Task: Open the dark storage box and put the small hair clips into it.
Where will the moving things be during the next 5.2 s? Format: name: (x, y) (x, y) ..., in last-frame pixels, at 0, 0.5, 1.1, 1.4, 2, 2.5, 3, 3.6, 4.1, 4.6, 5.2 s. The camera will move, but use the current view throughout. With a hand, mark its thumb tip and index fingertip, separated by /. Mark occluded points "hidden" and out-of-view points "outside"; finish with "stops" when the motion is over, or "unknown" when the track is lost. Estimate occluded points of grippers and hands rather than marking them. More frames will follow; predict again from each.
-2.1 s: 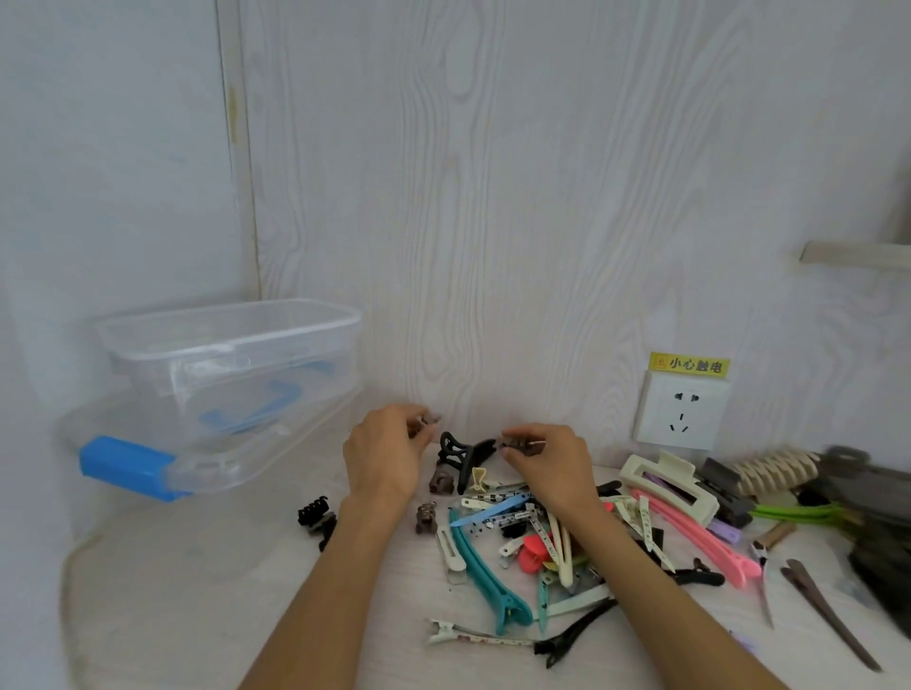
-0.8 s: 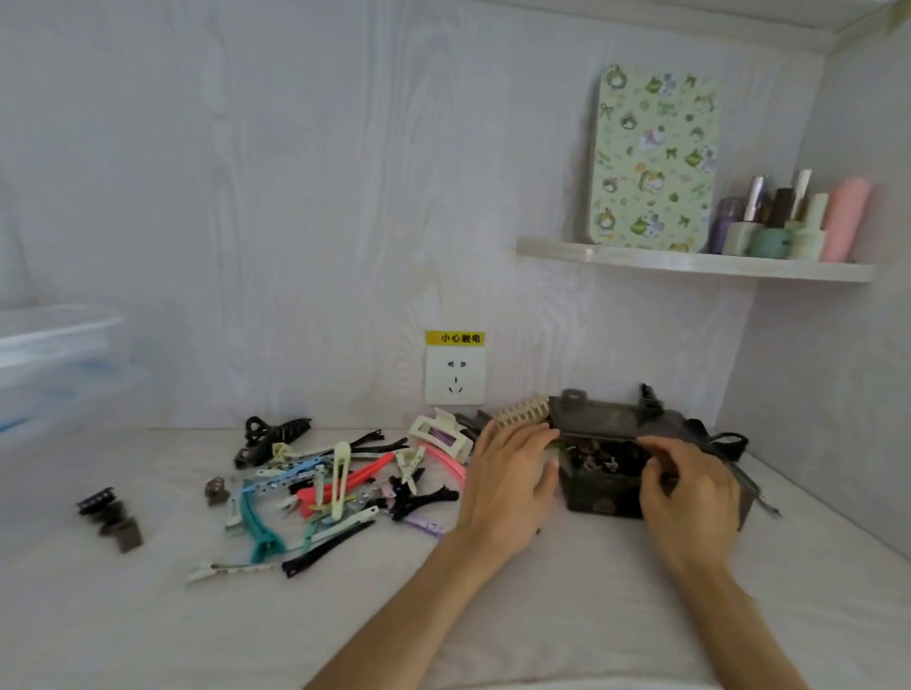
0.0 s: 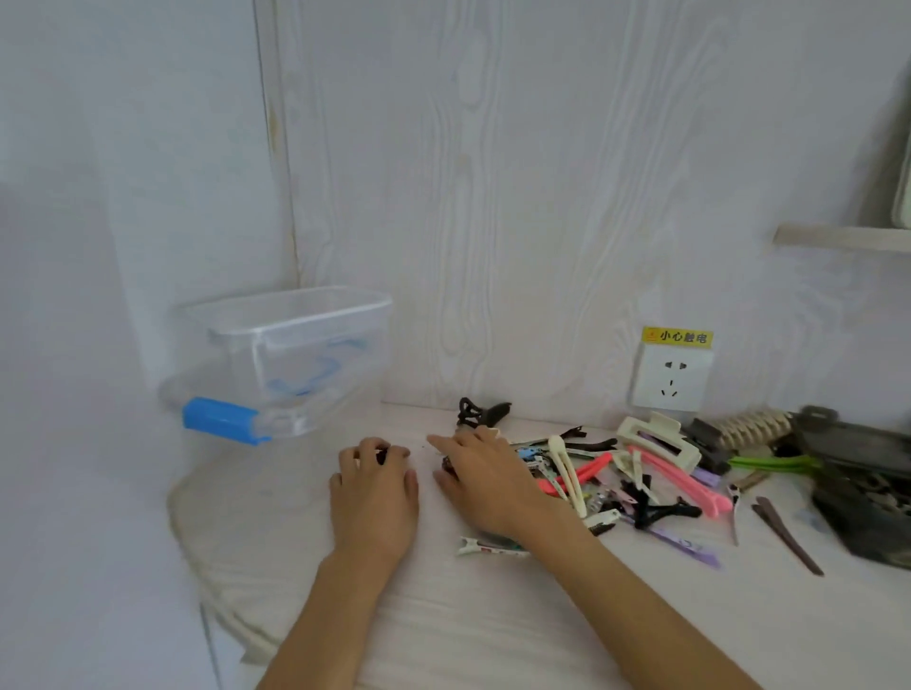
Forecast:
bunch of small dark claw clips: (382, 455) (413, 474) (392, 463) (376, 454) (687, 431) outside hidden hidden hidden hidden hidden
small translucent brown claw clip: (448, 464) (454, 434) (579, 432) (657, 431) (858, 428) outside hidden hidden hidden hidden hidden
small cream claw clip: (495, 436) (495, 436) (495, 436) (495, 436) (495, 436) (495, 436) (495, 436) hidden hidden (452, 407) (501, 457)
left hand: (410, 461)/(405, 445) (440, 456)/(424, 466) (411, 437)/(408, 444) (389, 418)/(401, 422) (697, 407)/(728, 384) (899, 398)/outside (768, 397)/(808, 411) (492, 435)/(494, 426) (470, 422)/(466, 427) (455, 404)/(452, 396) (540, 473)/(539, 450)
right hand: (438, 456)/(429, 425) (471, 419)/(460, 410) (407, 415)/(422, 398) (415, 421)/(425, 419) (856, 416)/(850, 412) outside outside/(882, 415) (574, 406)/(562, 402) (667, 423)/(622, 437) (621, 468)/(605, 456) (628, 456)/(623, 444)

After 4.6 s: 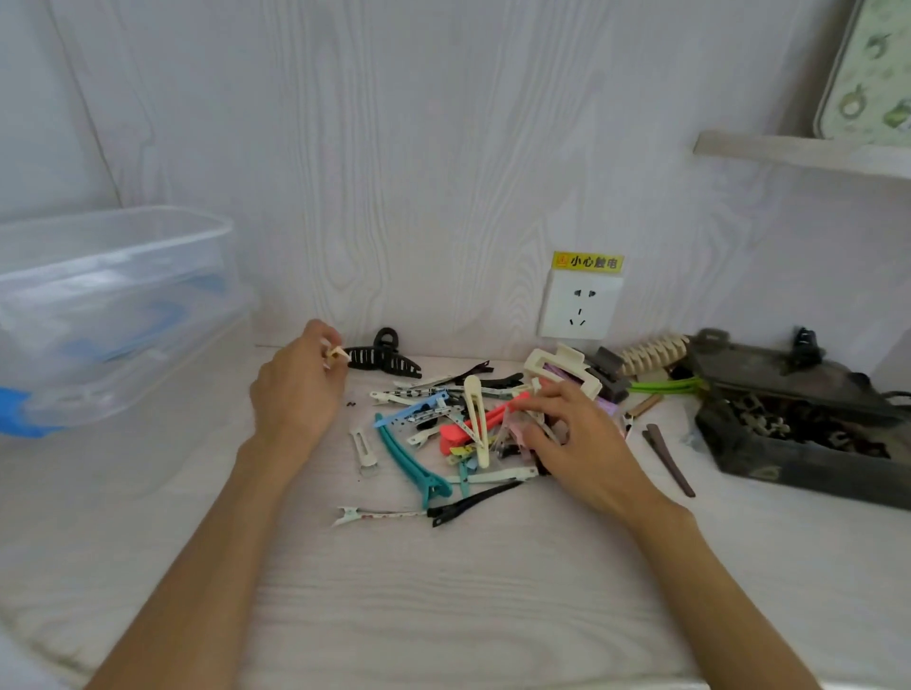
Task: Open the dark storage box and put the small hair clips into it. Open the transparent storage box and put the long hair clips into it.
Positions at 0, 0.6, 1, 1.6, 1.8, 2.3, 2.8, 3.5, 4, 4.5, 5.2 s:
long cream clip: (477, 420) (477, 420) (477, 420) (477, 420) (477, 420) (479, 426) (580, 368) (517, 386) stops
small cream claw clip: (336, 354) (391, 409) (376, 413) (351, 370) (336, 372) (352, 390) (353, 387) (442, 359) (775, 414) (823, 434) (823, 434)
small black claw clip: hidden (427, 410) (422, 420) (375, 329) (359, 345) (361, 359) (356, 365) (446, 324) (779, 369) hidden hidden
small black claw clip: hidden (529, 402) (550, 374) (565, 354) (589, 403) hidden hidden (715, 356) (895, 405) hidden hidden
left hand: (342, 349)/(339, 340) (435, 422)/(437, 395) (420, 409)/(418, 407) (369, 327)/(384, 334) (366, 336)/(371, 334) (374, 345)/(379, 352) (373, 350)/(381, 353) (463, 311)/(477, 311) (773, 331)/(807, 358) (766, 325)/(763, 374) (197, 163)/(256, 167)
right hand: (519, 411)/(506, 397) (527, 399)/(524, 384) (553, 373)/(539, 367) (569, 367)/(556, 353) (592, 384)/(569, 371) (461, 418)/(497, 434) (560, 345)/(551, 374) (666, 330)/(654, 361) (903, 338)/(838, 380) outside (448, 232)/(419, 244)

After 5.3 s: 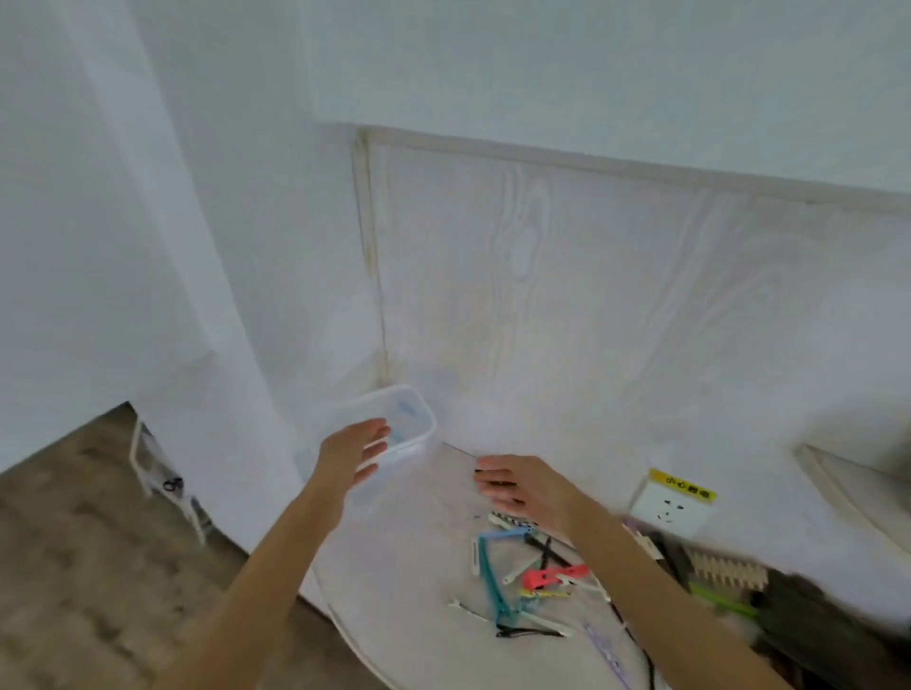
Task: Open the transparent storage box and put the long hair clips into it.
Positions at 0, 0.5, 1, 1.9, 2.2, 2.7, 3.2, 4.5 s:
small transparent box with hinged lid: (377, 427) (381, 434) (449, 518) (380, 583) (379, 580) (377, 586) (383, 570) (439, 533)
left hand: (373, 427)/(390, 423) (360, 441)/(334, 408) (411, 528)/(410, 497) (362, 607)/(351, 561) (391, 660)/(348, 562) (322, 525)/(318, 529) (341, 515)/(338, 514) (400, 474)/(397, 472)
right hand: (489, 465)/(473, 467) (399, 441)/(398, 464) (480, 532)/(470, 555) (410, 591)/(411, 611) (412, 586)/(410, 605) (432, 601)/(415, 603) (477, 555)/(460, 526) (504, 562)/(530, 503)

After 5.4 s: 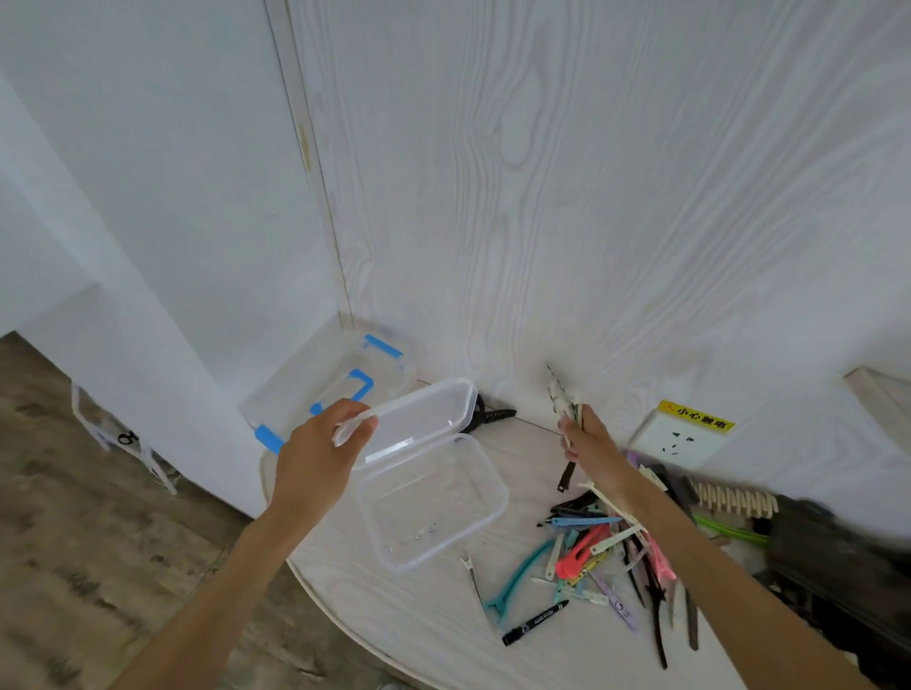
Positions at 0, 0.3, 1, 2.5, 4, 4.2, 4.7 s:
small transparent box with hinged lid: (427, 487) (468, 451) (485, 440) (486, 456) stops
long teal clip: (517, 578) (517, 578) (517, 578) (509, 550) (506, 479) stops
long black clip: (534, 622) (534, 622) (534, 622) (534, 622) (534, 622) (484, 632) (463, 543)
long white clip with red print: (475, 586) (475, 586) (475, 586) (424, 518) (466, 502) stops
bunch of spotted white and black long clips: (565, 408) (586, 410) (466, 448) (476, 468) hidden hidden hidden
left hand: (372, 412)/(369, 414) (429, 368)/(426, 371) (461, 350)/(451, 339) (400, 538)/(405, 527) (443, 442)/(448, 408) (476, 529)/(478, 515) (453, 476)/(458, 455)
right hand: (562, 420)/(561, 421) (580, 417)/(564, 414) (485, 454)/(450, 427) (528, 575)/(523, 557) (499, 575)/(507, 534) (507, 568)/(507, 550) (588, 534)/(586, 504)

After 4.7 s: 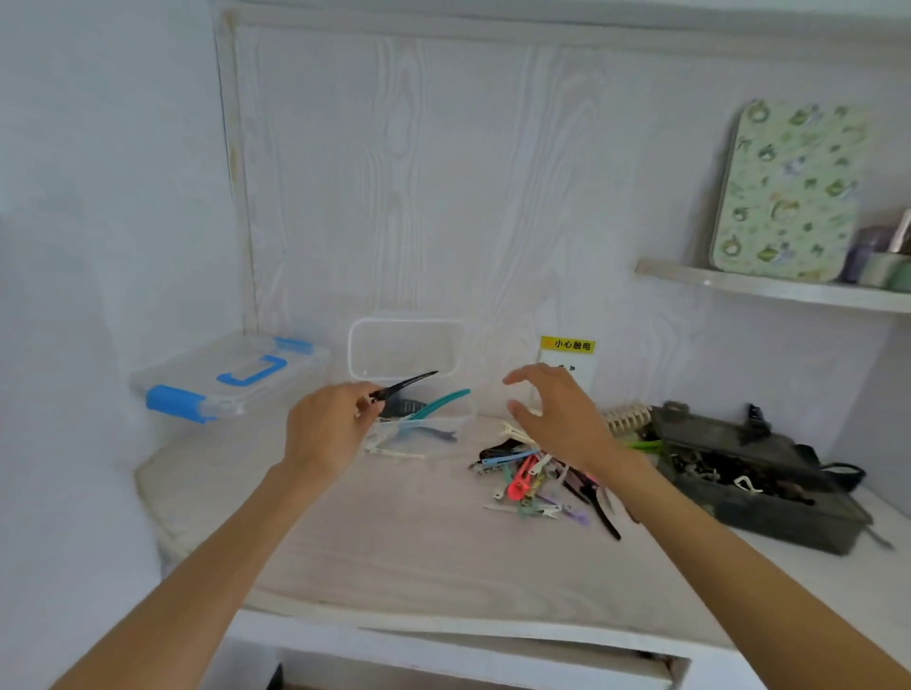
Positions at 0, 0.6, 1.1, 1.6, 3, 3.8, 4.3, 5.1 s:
long coral-red clip: (521, 479) (521, 479) (515, 455) (519, 415) (499, 446) (481, 388) (459, 416) (459, 416)
long cream clip: hidden (533, 435) (541, 425) (551, 384) (397, 417) hidden hidden hidden
long blue clip: hidden (516, 451) (495, 438) (393, 385) hidden hidden hidden hidden
slim turquoise clip: hidden hidden (485, 488) (485, 488) (484, 470) (417, 379) hidden hidden
left hand: (379, 394)/(382, 383) (508, 450)/(508, 440) (494, 437)/(482, 450) (394, 385)/(389, 400) (482, 478)/(474, 460) (391, 387)/(396, 378) (498, 455)/(480, 446) (469, 470)/(467, 464)
right hand: (510, 401)/(503, 383) (534, 441)/(537, 426) (532, 429)/(546, 430) (555, 388)/(545, 398) (493, 448)/(495, 457) (489, 395)/(482, 383) (507, 434)/(485, 422) (489, 460)/(478, 447)

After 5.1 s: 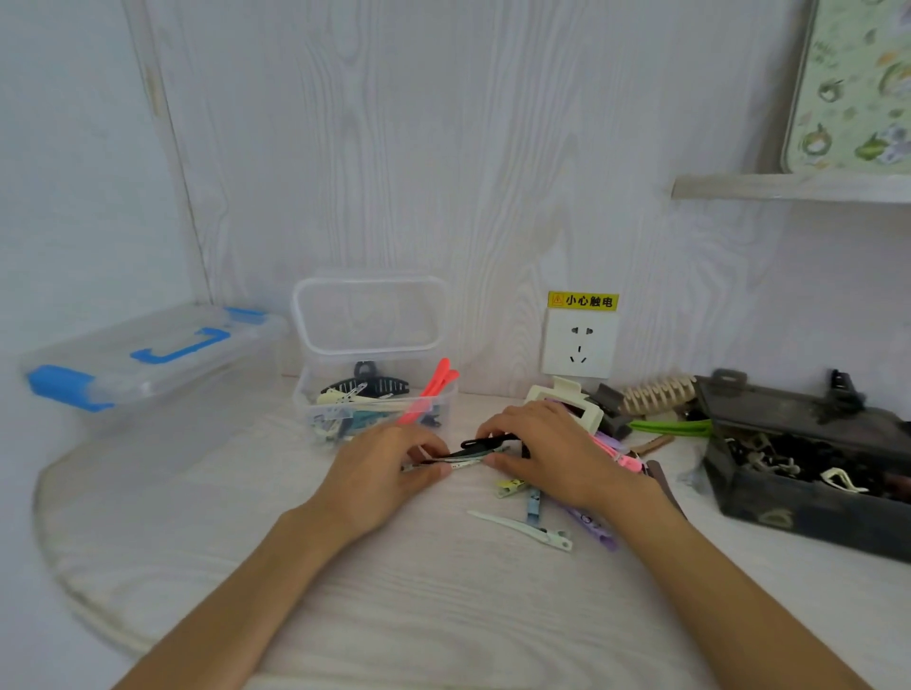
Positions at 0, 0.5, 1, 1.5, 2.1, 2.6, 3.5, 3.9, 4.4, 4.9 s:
long coral-red clip: (428, 394) (428, 394) (398, 396) (332, 438) stops
bunch of black and pale long clips: (470, 451) (419, 355) (395, 397) (395, 397) hidden hidden hidden hidden hidden hidden
long pale mint clip: (524, 529) (524, 529) (524, 529) (524, 529) (504, 494) (462, 468) (436, 454) (345, 379) hidden hidden
yellow patterned clip: (511, 487) (511, 487) (511, 487) (511, 487) (498, 472) (443, 462) (428, 450) (342, 375) hidden hidden
short light blue clip: (534, 505) (534, 505) (534, 505) (534, 505) hidden hidden (485, 460) (482, 469) (388, 360) hidden
left hand: (453, 462)/(452, 454) (371, 363)/(387, 342) (338, 374)/(354, 369) (358, 374)/(369, 373) (506, 488)/(512, 471) (467, 470)/(451, 425) (447, 458)/(457, 433) (349, 375)/(360, 369) (321, 361)/(337, 353) (489, 433)/(507, 410)
right hand: (480, 449)/(468, 431) (442, 368)/(427, 342) (449, 347)/(425, 339) (432, 351)/(419, 372) (547, 467)/(525, 424) (516, 470)/(513, 442) (510, 444)/(523, 459) (498, 468)/(502, 471) (397, 364)/(396, 353) (576, 517)/(572, 438)

